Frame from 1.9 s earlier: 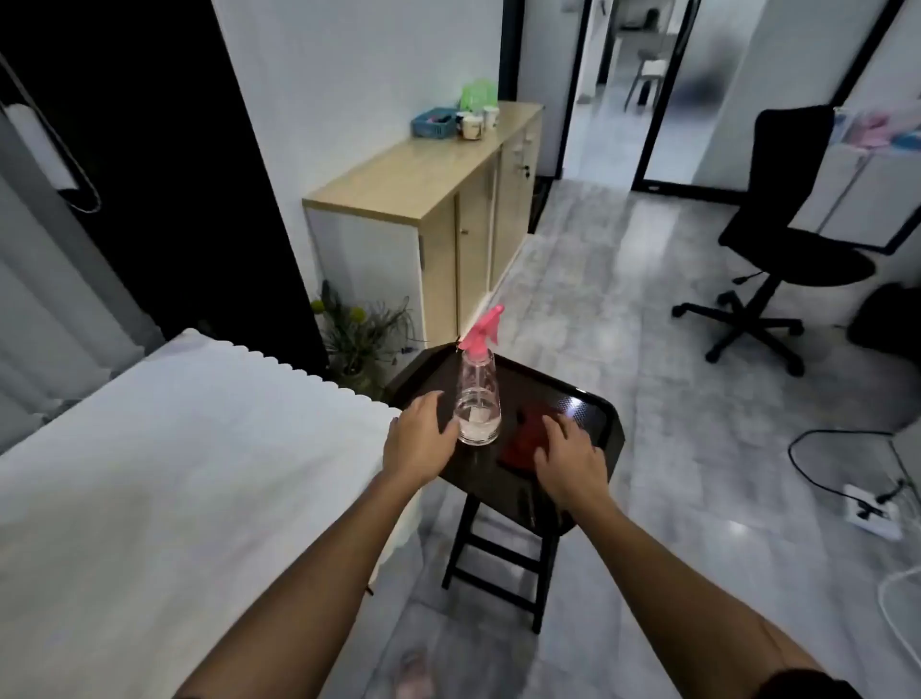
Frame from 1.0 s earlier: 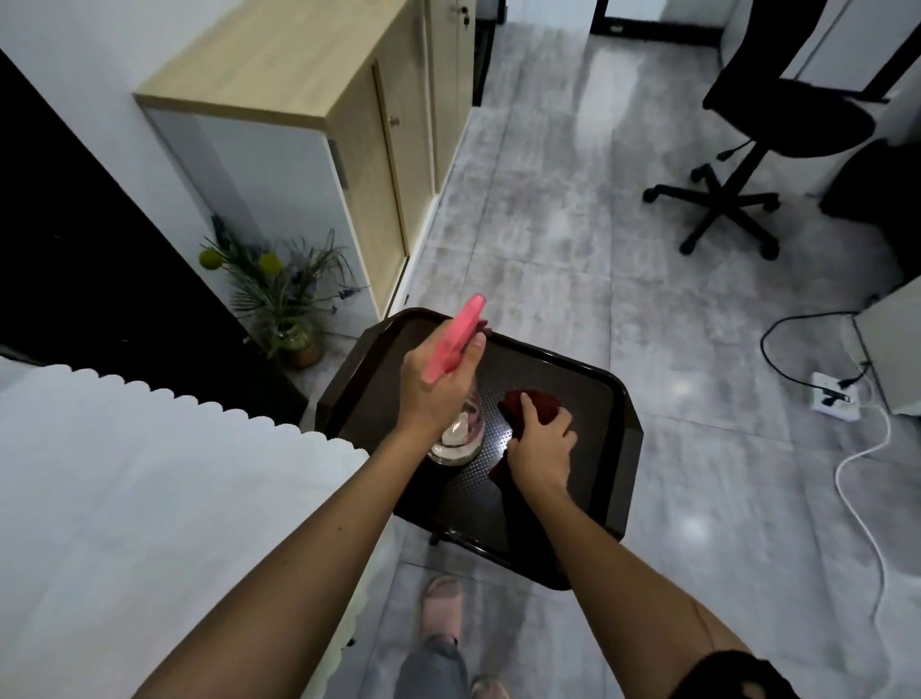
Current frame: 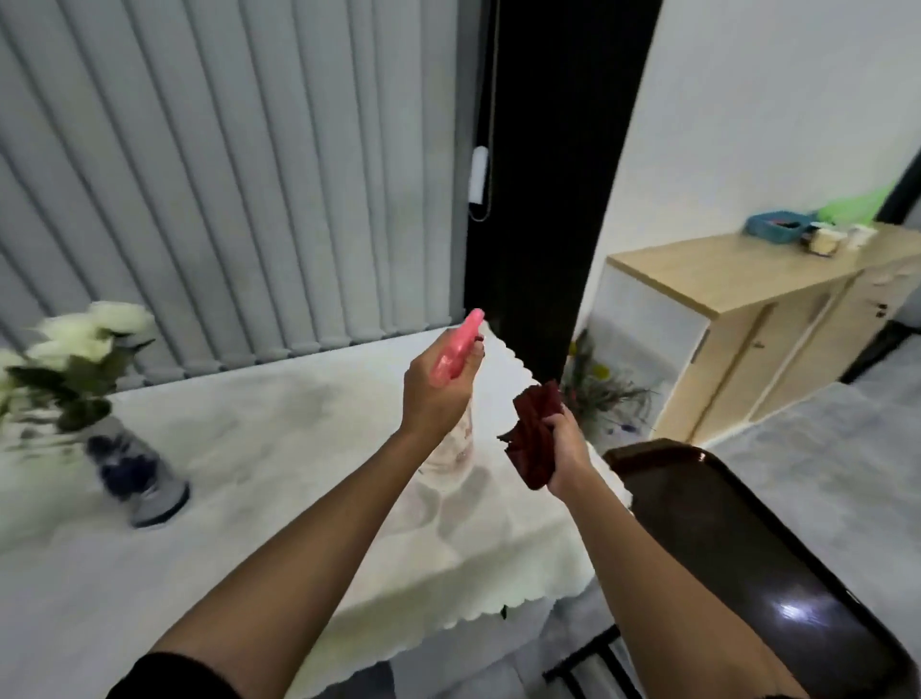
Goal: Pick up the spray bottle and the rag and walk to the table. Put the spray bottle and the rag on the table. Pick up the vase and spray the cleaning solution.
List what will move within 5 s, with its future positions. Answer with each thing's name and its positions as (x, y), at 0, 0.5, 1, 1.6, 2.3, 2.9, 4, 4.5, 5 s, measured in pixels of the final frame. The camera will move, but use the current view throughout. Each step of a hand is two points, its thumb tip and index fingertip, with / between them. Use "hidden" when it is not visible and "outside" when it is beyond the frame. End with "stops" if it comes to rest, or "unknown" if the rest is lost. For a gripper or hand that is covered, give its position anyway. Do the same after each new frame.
clear spray bottle with pink trigger: (452, 411) outside outside outside outside outside outside outside outside
dark red rag: (532, 435) (249, 496) (209, 507) (247, 510) (243, 513) (249, 528) stops
blue and white vase with white flowers: (127, 464) (127, 464) (127, 464) (127, 464) (127, 464) (127, 464) (84, 383) (83, 320) (76, 326)
left hand: (480, 344)/(480, 310) (41, 459)/(42, 445) outside outside outside outside outside outside outside
right hand: (545, 429)/(536, 400) (257, 487)/(247, 451) (215, 495)/(224, 462) (250, 510)/(253, 477) (222, 551)/(245, 510) (142, 465)/(168, 428) (22, 348)/(82, 354) (10, 274)/(74, 291) (1, 277)/(64, 289)

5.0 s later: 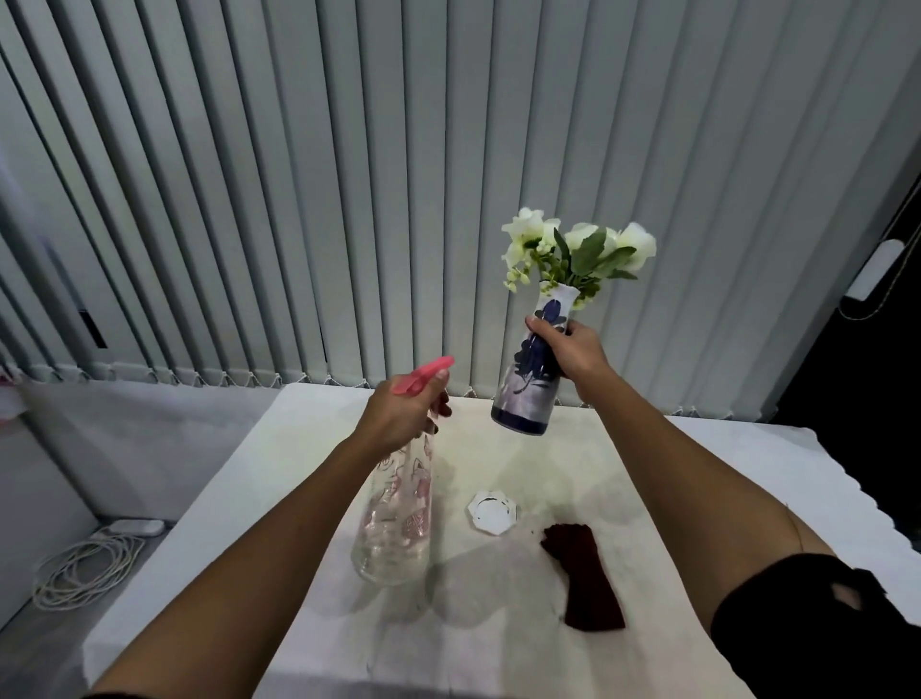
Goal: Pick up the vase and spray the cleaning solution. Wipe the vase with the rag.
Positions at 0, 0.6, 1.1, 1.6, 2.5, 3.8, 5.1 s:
clear spray bottle with pink trigger: (403, 483) (424, 483) (401, 471) (401, 498) (387, 453) (347, 424) (346, 429)
dark red rag: (584, 576) (584, 576) (584, 576) (584, 576) (584, 576) (584, 576) (565, 489)
blue and white vase with white flowers: (535, 360) (516, 382) (530, 366) (542, 356) (513, 415) (489, 467) (498, 405)
left hand: (444, 367)/(452, 355) (480, 379)/(491, 363) (444, 361)/(450, 349) (459, 389)/(471, 380) (409, 363)/(410, 347) (363, 417)/(330, 404) (512, 431)/(496, 408)
right hand: (523, 318)/(535, 330) (500, 342)/(516, 352) (523, 326)/(528, 334) (542, 314)/(540, 324) (500, 380)/(520, 393) (478, 462)/(500, 445) (571, 479)/(564, 449)

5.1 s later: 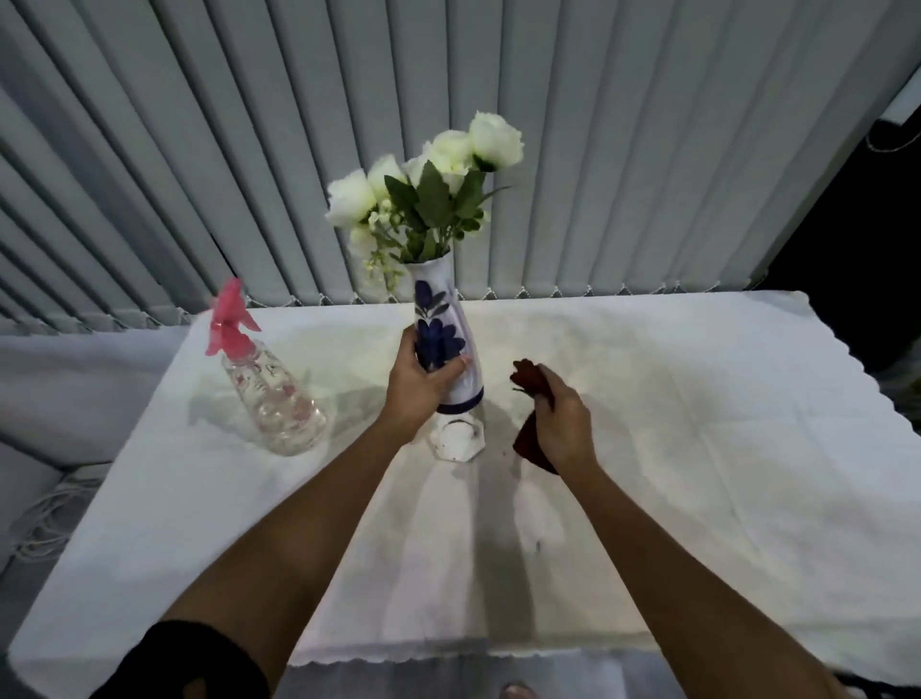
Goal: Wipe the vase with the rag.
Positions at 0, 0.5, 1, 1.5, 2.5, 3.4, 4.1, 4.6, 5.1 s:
dark red rag: (535, 418) (458, 283) (487, 263) (483, 257) (478, 336) (457, 325) (445, 170) (414, 234) (426, 257)
blue and white vase with white flowers: (443, 334) (426, 215) (421, 235) (434, 237) (417, 233) (401, 212) (444, 255) (408, 225) (404, 205)
left hand: (468, 359)/(444, 331) (439, 235)/(418, 211) (435, 254)/(416, 230) (438, 258)/(427, 232) (416, 247)/(411, 226) (399, 221)/(405, 204) (455, 274)/(454, 240) (412, 261)/(417, 216) (394, 232)/(411, 216)
right hand: (543, 402)/(533, 366) (479, 249)/(479, 189) (497, 226)/(498, 160) (491, 216)/(476, 157) (491, 277)/(480, 222) (465, 290)/(461, 227) (460, 136)/(468, 48) (436, 208)/(435, 125) (450, 228)/(457, 156)

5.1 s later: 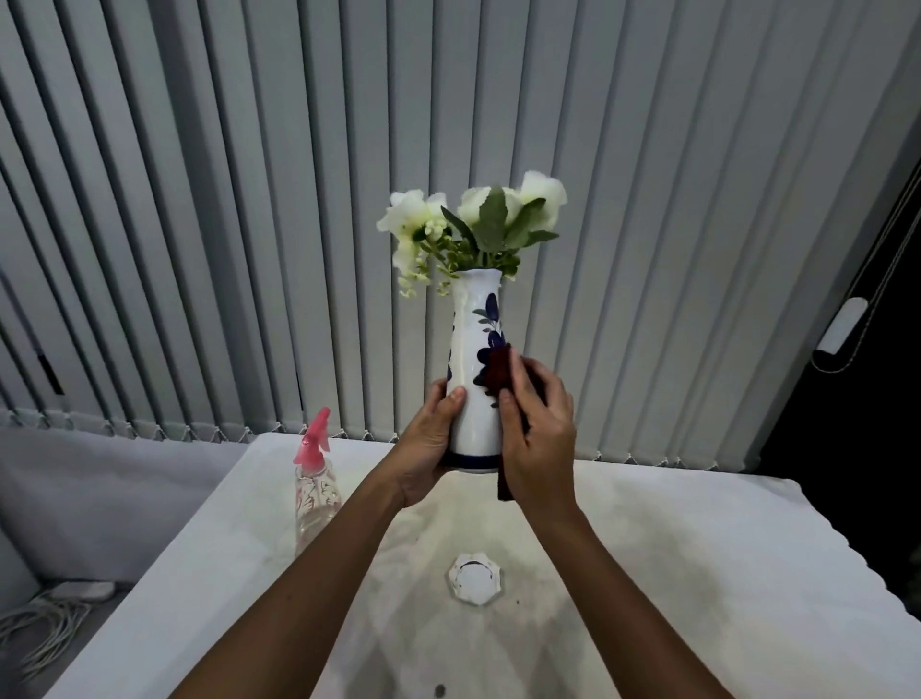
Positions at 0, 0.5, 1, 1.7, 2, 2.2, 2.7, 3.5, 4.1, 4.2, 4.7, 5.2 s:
dark red rag: (502, 404) (504, 382) (514, 334) (504, 375) (491, 410) (502, 396) (504, 349) (498, 340) (501, 349) (527, 328) (500, 383) (493, 355)
blue and white vase with white flowers: (476, 372) (481, 379) (492, 394) (475, 366) (467, 357) (473, 364) (488, 375) (482, 375) (480, 382) (475, 382) (470, 376) (467, 364)
left hand: (470, 387)/(478, 378) (491, 408)/(475, 385) (499, 420)/(477, 389) (477, 389)/(476, 387) (456, 379)/(474, 382) (481, 391)/(482, 383) (504, 409)/(495, 382) (485, 404)/(478, 379) (486, 408)/(473, 388) (476, 405)/(467, 389) (475, 402)/(472, 385) (477, 392)/(481, 378)
right hand: (507, 389)/(514, 350) (507, 360)/(512, 326) (505, 332)/(502, 302) (510, 355)/(507, 320) (491, 401)/(486, 365) (511, 376)/(509, 339) (508, 329)/(503, 293) (505, 320)/(507, 282) (506, 326)/(510, 288) (537, 292)/(541, 255) (505, 368)/(509, 324) (491, 362)/(502, 306)

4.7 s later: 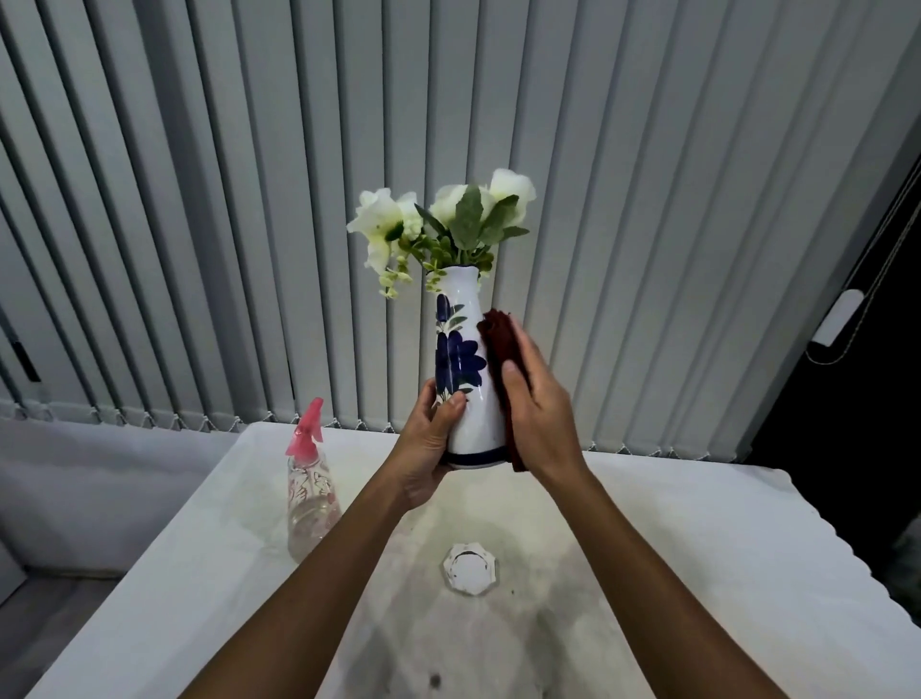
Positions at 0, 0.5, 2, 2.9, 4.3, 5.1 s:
dark red rag: (501, 375) (494, 347) (493, 370) (508, 311) (489, 321) (510, 295)
blue and white vase with white flowers: (469, 368) (467, 355) (463, 359) (488, 367) (469, 361) (490, 367)
left hand: (475, 394)/(471, 376) (478, 384)/(479, 369) (484, 381)/(480, 373) (486, 404)/(486, 366) (494, 401)/(481, 368) (497, 397)/(485, 369)
right hand: (506, 360)/(510, 314) (492, 354)/(504, 296) (503, 372)/(488, 314) (513, 318)/(517, 255) (496, 340)/(489, 280) (506, 308)/(501, 246)

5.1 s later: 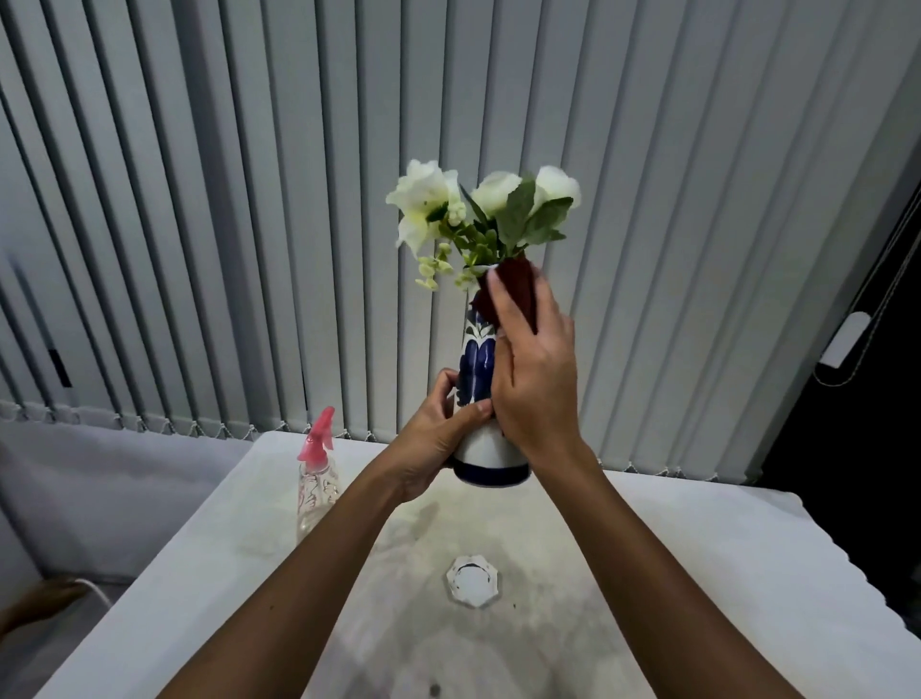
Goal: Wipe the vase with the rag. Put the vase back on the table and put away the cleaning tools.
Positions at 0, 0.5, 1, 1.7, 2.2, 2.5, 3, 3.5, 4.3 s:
dark red rag: (509, 310) (507, 358) (501, 336) (506, 333) (518, 334) (522, 473) (524, 503) (541, 585) (556, 649)
blue and white vase with white flowers: (491, 378) (472, 341) (472, 355) (476, 351) (495, 383) (484, 412) (491, 428) (498, 477) (479, 545)
left hand: (496, 405)/(487, 380) (460, 355)/(477, 352) (487, 395)/(481, 359) (484, 396)/(475, 356) (506, 414)/(509, 389) (499, 430)/(493, 415) (508, 437)/(499, 430) (512, 498)/(502, 476) (488, 566)/(482, 524)
right hand: (506, 322)/(502, 265) (507, 366)/(506, 314) (506, 338)/(498, 291) (509, 337)/(510, 285) (520, 325)/(529, 269) (524, 451)/(524, 404) (527, 489)/(526, 448) (544, 554)/(527, 522) (537, 655)/(532, 613)

